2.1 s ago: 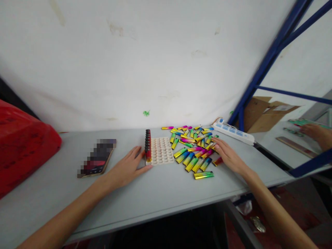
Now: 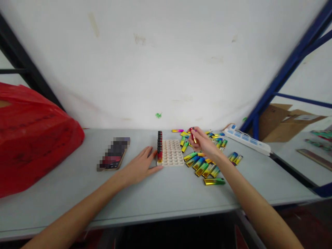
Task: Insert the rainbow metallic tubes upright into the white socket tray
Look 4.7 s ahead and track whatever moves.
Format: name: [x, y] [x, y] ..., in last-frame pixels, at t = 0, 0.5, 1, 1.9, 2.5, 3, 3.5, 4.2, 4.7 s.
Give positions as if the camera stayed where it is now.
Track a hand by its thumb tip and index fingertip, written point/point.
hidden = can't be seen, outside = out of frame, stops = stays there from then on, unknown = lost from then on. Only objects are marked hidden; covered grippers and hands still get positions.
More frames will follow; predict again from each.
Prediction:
red and gold metallic tube: [193, 136] [186, 142] [179, 147] [160, 159] [157, 161] stops
left hand: [162, 167]/[157, 153] [162, 167]/[158, 153] [162, 168]/[158, 153] [163, 168]/[160, 154] [163, 169]/[159, 152] [165, 168]/[161, 147] [164, 168]/[166, 149] [163, 168]/[166, 154] [163, 169]/[166, 154]

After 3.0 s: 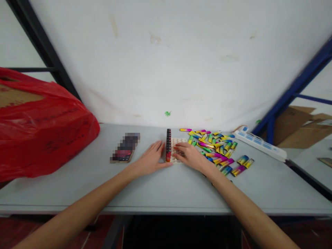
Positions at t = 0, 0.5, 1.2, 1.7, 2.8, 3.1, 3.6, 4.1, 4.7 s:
left hand: [173, 164]/[169, 144] [172, 164]/[173, 146] [171, 164]/[173, 151] [171, 166]/[174, 151] [165, 154]/[159, 136] [164, 159]/[158, 139] [167, 163]/[160, 141] unknown
right hand: [174, 155]/[172, 150] [173, 154]/[172, 152] [172, 155]/[171, 153] [172, 155]/[171, 152] [171, 155]/[171, 151] [172, 155]/[171, 151] [172, 155]/[171, 151] [182, 143]/[179, 140] [197, 135]/[197, 135]

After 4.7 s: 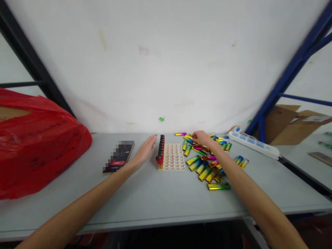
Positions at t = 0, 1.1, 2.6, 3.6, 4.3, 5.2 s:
gold metallic tube: [194, 138] [183, 137] [176, 143] [166, 142] stops
gold metallic tube: hidden hidden hidden hidden [198, 137] [184, 141]
left hand: [156, 137]/[158, 135] [164, 136]/[167, 142] [163, 137]/[163, 143] stops
right hand: [193, 139]/[192, 139] [179, 131]/[179, 137] [172, 139]/[174, 145] [186, 137]/[185, 137] [198, 138]/[201, 135] [181, 131]/[185, 145]

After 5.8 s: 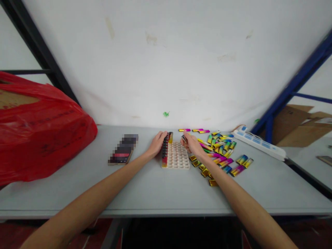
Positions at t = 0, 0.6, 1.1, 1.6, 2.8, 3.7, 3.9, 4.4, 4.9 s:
gold metallic tube: [185, 140] [170, 138] stops
gold metallic tube: hidden hidden hidden [206, 141] [185, 136] [182, 139] [179, 140] [173, 142] [171, 143]
right hand: [183, 132]/[183, 144] [170, 134]/[177, 141] [169, 139]/[173, 141] [203, 142]/[204, 143] [184, 130]/[182, 137] [182, 132]/[178, 143] [175, 138]/[176, 141] [172, 138]/[175, 142] [192, 133]/[192, 135]

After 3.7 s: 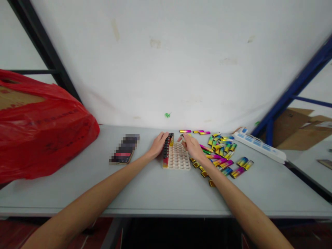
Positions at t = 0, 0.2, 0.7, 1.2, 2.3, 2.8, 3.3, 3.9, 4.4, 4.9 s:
gold metallic tube: [183, 140] [180, 141] [174, 143] stops
gold metallic tube: hidden hidden hidden hidden [228, 136] [196, 136] [186, 140] [185, 143] [185, 144] [178, 144]
right hand: [184, 133]/[179, 144] [176, 138]/[177, 142] [173, 139]/[176, 143] [193, 134]/[192, 136] [229, 137]/[232, 137] [198, 124]/[196, 131] [182, 136]/[185, 144] [181, 143]/[188, 149] [181, 144]/[188, 149] [176, 141]/[181, 147]

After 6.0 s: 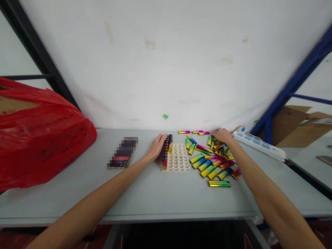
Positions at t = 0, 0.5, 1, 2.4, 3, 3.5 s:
gold metallic tube: [214, 134] [213, 131] [189, 141] [174, 148] [171, 149] [170, 149]
right hand: [212, 132]/[217, 131] [211, 128]/[214, 122] [186, 136]/[184, 141] [174, 147]/[178, 151] [171, 150]/[176, 151] unknown

